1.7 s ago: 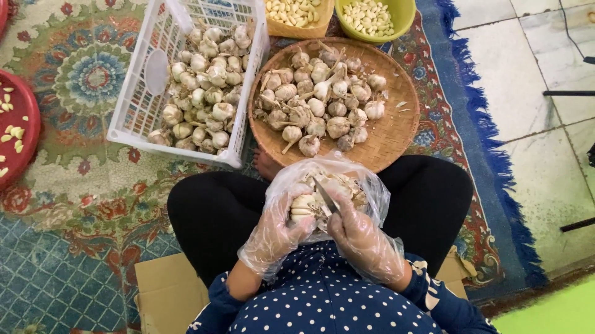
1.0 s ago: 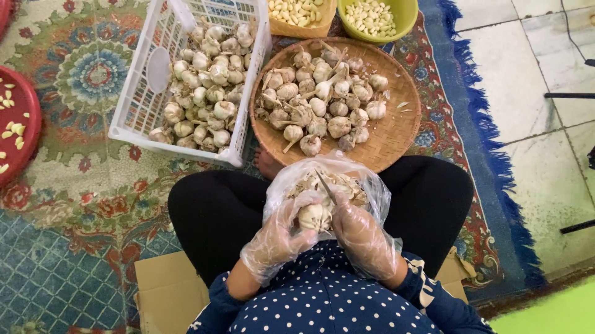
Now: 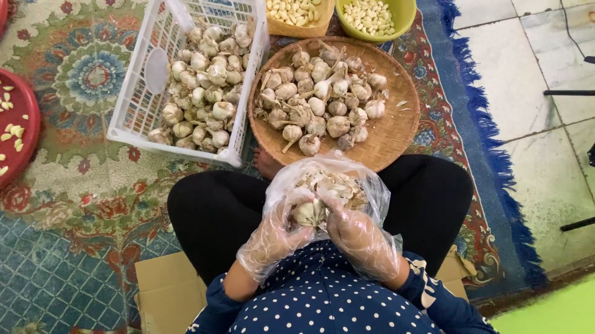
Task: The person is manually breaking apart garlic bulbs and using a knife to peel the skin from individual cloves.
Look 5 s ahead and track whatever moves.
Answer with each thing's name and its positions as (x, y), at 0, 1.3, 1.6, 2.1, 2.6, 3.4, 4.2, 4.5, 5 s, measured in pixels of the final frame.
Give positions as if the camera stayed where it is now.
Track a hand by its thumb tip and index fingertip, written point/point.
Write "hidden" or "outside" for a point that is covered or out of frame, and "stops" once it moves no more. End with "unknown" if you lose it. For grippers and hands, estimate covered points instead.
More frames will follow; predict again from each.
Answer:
garlic bulb: (308, 213) (308, 216) (317, 207) (310, 206) (314, 215) (291, 210) (302, 209) stops
small kitchen knife: (324, 204) (318, 204) (327, 195) (333, 193) (325, 198) (334, 191) (321, 200) (322, 205) (326, 194)
left hand: (310, 233)/(311, 200) (304, 234)/(313, 196) (312, 226)/(314, 192) (323, 230)/(312, 194) (327, 238)/(318, 201) (310, 227)/(296, 200) (313, 225)/(305, 198) (319, 224)/(309, 202) (319, 227)/(308, 193)
right hand: (334, 223)/(326, 200) (333, 225)/(321, 197) (335, 221)/(330, 193) (336, 218)/(332, 192) (332, 221)/(320, 196) (340, 209)/(350, 210) (325, 224)/(317, 195) (323, 222)/(319, 195) (332, 218)/(324, 189)

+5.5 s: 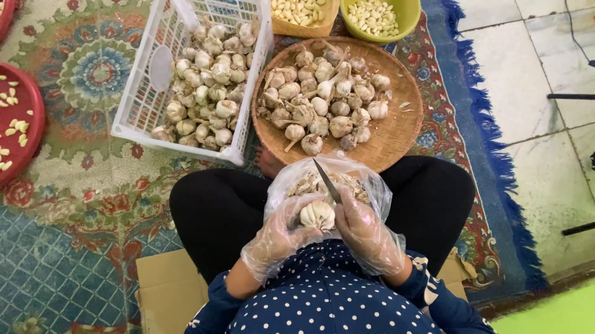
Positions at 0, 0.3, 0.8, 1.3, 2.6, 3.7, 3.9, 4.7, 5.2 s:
garlic bulb: (317, 216) (317, 232) (304, 213) (303, 213) (315, 224) (306, 207) (308, 208) (308, 215) (309, 218)
small kitchen knife: (329, 185) (335, 176) (314, 204) (315, 204) (324, 189) (321, 196) (321, 193) (325, 199) (323, 205)
left hand: (322, 240)/(319, 199) (323, 254)/(328, 216) (314, 228)/(308, 193) (313, 224)/(304, 186) (314, 244)/(320, 209) (316, 224)/(306, 192) (320, 225)/(307, 193) (314, 237)/(313, 202) (311, 240)/(315, 204)
right hand: (331, 211)/(333, 187) (336, 205)/(334, 186) (333, 231)/(321, 203) (330, 233)/(321, 206) (330, 218)/(330, 197) (334, 221)/(320, 198) (332, 223)/(323, 200) (341, 225)/(322, 193) (336, 232)/(323, 201)

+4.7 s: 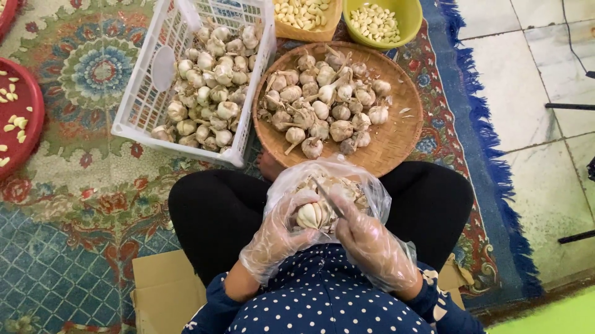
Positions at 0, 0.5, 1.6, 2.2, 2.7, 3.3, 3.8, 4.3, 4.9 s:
garlic bulb: (311, 215) (313, 218) (313, 218) (315, 225) (310, 216) (316, 227) (312, 209) (311, 211) (302, 205)
small kitchen knife: (329, 199) (327, 206) (329, 214) (341, 193) (334, 214) (340, 198) (336, 203) (334, 197) (328, 203)
left hand: (317, 237)/(317, 202) (315, 239)/(319, 204) (309, 236)/(313, 204) (309, 244)/(322, 209) (304, 230)/(309, 201) (317, 243)/(319, 220) (308, 221)/(306, 196) (307, 223)/(310, 192) (290, 197)/(306, 188)
right hand: (344, 227)/(326, 194) (338, 233)/(327, 202) (339, 234)/(330, 208) (347, 221)/(344, 197) (346, 236)/(331, 207) (345, 228)/(337, 226) (347, 233)/(334, 200) (344, 226)/(333, 207) (340, 231)/(327, 206)

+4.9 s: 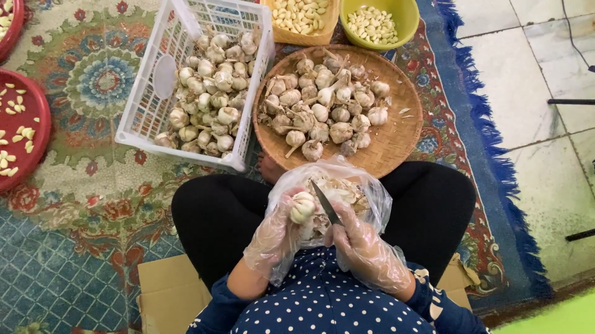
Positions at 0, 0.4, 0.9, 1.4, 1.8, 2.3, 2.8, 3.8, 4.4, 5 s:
small kitchen knife: (326, 204) (320, 209) (325, 204) (321, 196) (323, 189) (344, 183) (314, 201) (310, 195) (345, 200) (320, 203)
left hand: (288, 199)/(304, 190) (310, 216)/(305, 189) (315, 221)/(308, 194) (316, 219)/(309, 193) (327, 221)/(313, 191) (290, 208)/(292, 176) (304, 215)/(303, 188) (308, 217)/(297, 184) (298, 226)/(294, 196) (315, 222)/(302, 196)
right hand: (339, 232)/(326, 207) (335, 236)/(327, 200) (335, 230)/(327, 193) (334, 225)/(328, 197) (329, 218)/(329, 195) (348, 205)/(339, 189) (330, 227)/(318, 198) (336, 229)/(309, 206) (353, 227)/(333, 196) (331, 229)/(320, 195)

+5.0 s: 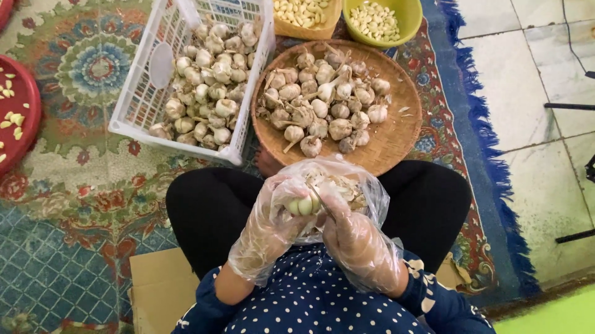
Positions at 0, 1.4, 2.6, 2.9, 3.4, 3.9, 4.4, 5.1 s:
garlic bulb: (303, 202) (313, 217) (312, 218) (310, 215) (316, 217) (318, 216) (316, 214) (301, 195)
small kitchen knife: (321, 199) (340, 190) (346, 194) (348, 201) (328, 209) (345, 196) (335, 193) (323, 190)
left hand: (316, 219)/(304, 192) (303, 232)/(308, 197) (301, 222)/(313, 195) (299, 222)/(307, 195) (310, 226)/(316, 202) (310, 229)/(311, 211) (312, 238)/(304, 200) (308, 215)/(297, 178)
right hand: (332, 227)/(322, 192) (347, 219)/(339, 183) (352, 217)/(339, 176) (358, 226)/(341, 213) (343, 233)/(325, 198) (351, 226)/(336, 205) (346, 224)/(333, 210) (335, 220)/(325, 225)

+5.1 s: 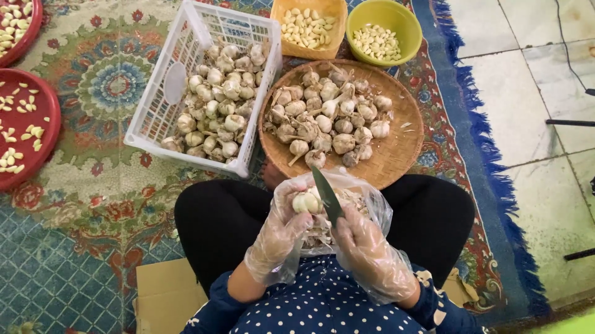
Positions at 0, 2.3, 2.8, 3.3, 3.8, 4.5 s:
garlic bulb: (307, 202) (314, 199) (318, 201) (318, 221) (319, 224) (312, 203)
small kitchen knife: (328, 199) (326, 195) (328, 197) (333, 199) (349, 184) (333, 197)
left hand: (313, 222)/(304, 186) (321, 201)/(310, 184) (325, 213)/(313, 191) (323, 214)/(331, 205) (313, 215)/(330, 213) (325, 218)/(315, 188)
right hand: (339, 228)/(330, 232) (330, 222)/(322, 219) (335, 221)/(339, 232) (324, 216)/(327, 207) (340, 218)/(338, 216) (335, 222)/(327, 220)

